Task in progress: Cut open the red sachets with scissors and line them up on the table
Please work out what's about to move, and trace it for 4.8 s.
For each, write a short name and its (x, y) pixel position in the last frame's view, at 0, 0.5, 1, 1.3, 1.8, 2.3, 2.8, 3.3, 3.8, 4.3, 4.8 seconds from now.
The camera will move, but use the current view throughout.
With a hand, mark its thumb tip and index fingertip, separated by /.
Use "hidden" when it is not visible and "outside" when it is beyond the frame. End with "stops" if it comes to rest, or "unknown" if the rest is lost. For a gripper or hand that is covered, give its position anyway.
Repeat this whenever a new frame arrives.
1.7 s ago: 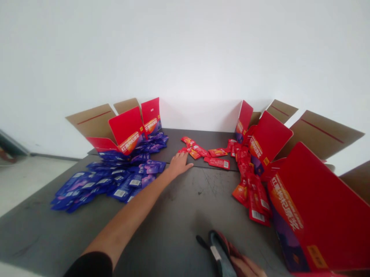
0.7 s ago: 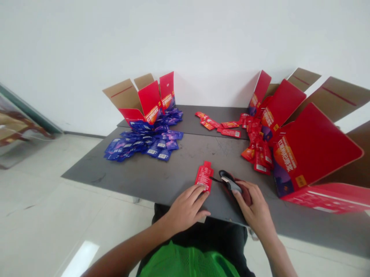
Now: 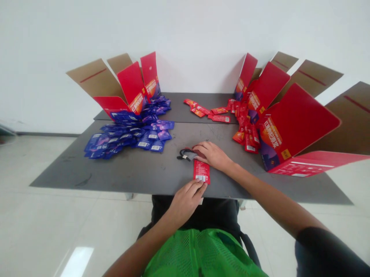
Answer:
dark red and grey handheld tool with black cord: (195, 155) (194, 157) (192, 164) (196, 150) (195, 147) (190, 160) (187, 175) (198, 137) (221, 146) (222, 146) (218, 145)
red sachet: (202, 171) (201, 172) (202, 176) (202, 171) (202, 169) (202, 174) (200, 157) (202, 169) (201, 177) (197, 171) (199, 173)
left hand: (201, 196)/(206, 184) (201, 196)/(207, 185) (202, 196)/(206, 186) (202, 197)/(207, 186) (202, 198)/(207, 186) (202, 198)/(207, 186) (202, 198)/(206, 187) (203, 200)/(207, 186) (203, 196)/(206, 186) (189, 176)/(186, 166) (195, 201)/(197, 188)
right hand: (196, 157)/(193, 150) (196, 160)/(192, 153) (194, 168)/(190, 160) (196, 158)/(192, 146) (197, 151)/(193, 144) (194, 164)/(190, 157) (193, 173)/(187, 164) (200, 142)/(197, 136) (221, 149)/(221, 144) (222, 149)/(222, 144) (216, 151)/(216, 144)

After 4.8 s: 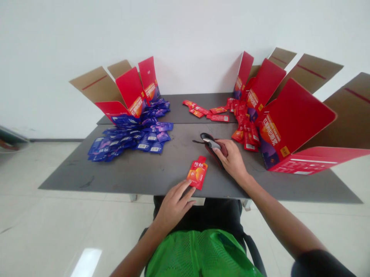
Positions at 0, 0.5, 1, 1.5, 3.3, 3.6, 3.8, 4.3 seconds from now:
dark red and grey handheld tool with black cord: (214, 145) (194, 151) (190, 156) (185, 166) hidden (212, 157) (209, 159) (204, 160)
red sachet: (197, 173) (196, 172) (196, 173) (196, 179) (247, 131) (252, 131) (258, 131) (261, 136)
left hand: (193, 200)/(195, 188) (193, 197)/(196, 187) (192, 197)/(196, 187) (193, 197)/(196, 187) (237, 135)/(251, 135) (252, 129)/(253, 132) (257, 132)/(255, 134) (261, 135)/(264, 134)
right hand: (213, 150)/(213, 144) (196, 156)/(193, 149) (193, 160)/(190, 153) (188, 170)/(185, 163) unknown

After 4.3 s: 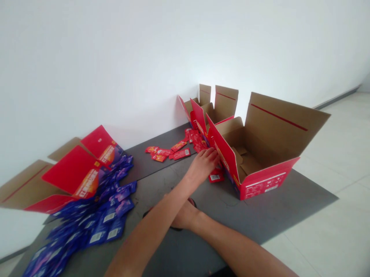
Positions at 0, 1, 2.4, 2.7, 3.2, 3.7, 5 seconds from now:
dark red and grey handheld tool with black cord: (176, 215) (157, 227) (168, 197) (155, 211) (147, 214) (144, 220) (131, 275)
red sachet: (159, 158) (161, 156) (162, 235) (160, 239) (163, 237) (163, 237) (159, 219)
left hand: (216, 162)/(220, 160) (161, 156)/(162, 151) (167, 267)/(165, 244) outside/(167, 255) outside/(169, 264) outside/(169, 267) outside/(170, 268)
right hand: (162, 212)/(154, 211) (152, 242)/(151, 227) (166, 200)/(165, 197) (154, 221)/(152, 212) (150, 223)/(145, 214) (147, 225)/(141, 218) (138, 269)/(130, 259)

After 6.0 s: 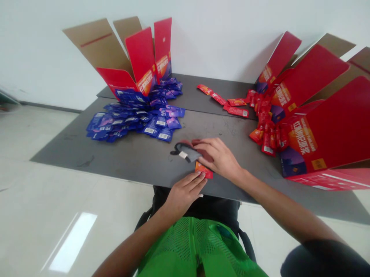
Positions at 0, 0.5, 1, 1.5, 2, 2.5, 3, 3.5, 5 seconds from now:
dark red and grey handheld tool with black cord: (191, 152) (196, 139) (194, 142) (226, 144) (234, 149) (238, 146) (235, 147) (189, 166) (177, 169)
red sachet: (204, 169) (204, 164) (204, 163) (205, 162) (202, 176) (195, 171) (196, 172) (192, 180) (203, 158)
left hand: (202, 191)/(206, 182) (200, 190)/(206, 181) (201, 191)/(207, 181) (208, 195)/(210, 177) (195, 193)/(202, 185) (186, 175)/(178, 161) (189, 190)/(190, 183) (191, 195)/(195, 188) (191, 194)/(196, 190)
right hand: (197, 159)/(192, 150) (198, 145)/(194, 137) (196, 145)/(194, 138) (227, 149)/(226, 141) (234, 150)/(233, 144) (237, 148)/(237, 143) (234, 150)/(233, 144) (193, 169)/(190, 161) (183, 172)/(180, 161)

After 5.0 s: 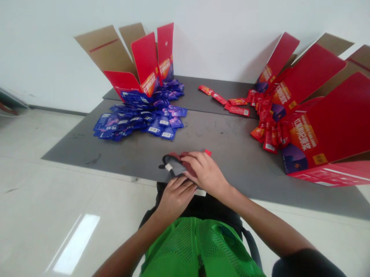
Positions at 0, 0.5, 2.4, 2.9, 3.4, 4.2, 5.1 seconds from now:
dark red and grey handheld tool with black cord: (180, 165) (199, 141) hidden (219, 146) (217, 153) (218, 153) (205, 145)
red sachet: (205, 155) (199, 168) (252, 127) (290, 129) hidden hidden hidden
left hand: (195, 190)/(199, 186) (195, 190)/(199, 184) (244, 129)/(237, 134) (287, 128)/(290, 129) (265, 111)/(272, 109) (274, 115)/(273, 116) (229, 104)/(228, 104)
right hand: (187, 167)/(184, 157) (200, 149)/(199, 140) unknown

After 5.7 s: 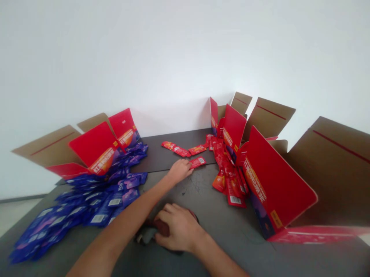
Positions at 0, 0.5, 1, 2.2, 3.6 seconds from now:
dark red and grey handheld tool with black cord: (160, 229) (171, 236) (177, 207) (142, 262) (176, 205)
red sachet: (196, 163) (157, 212) (147, 274) outside (144, 268)
left hand: (193, 169)/(191, 169) (154, 201)/(158, 201) outside/(161, 267) outside outside
right hand: (155, 240)/(158, 225) (168, 237)/(164, 232) (173, 207)/(175, 200) (147, 271)/(142, 255) (175, 209)/(175, 199)

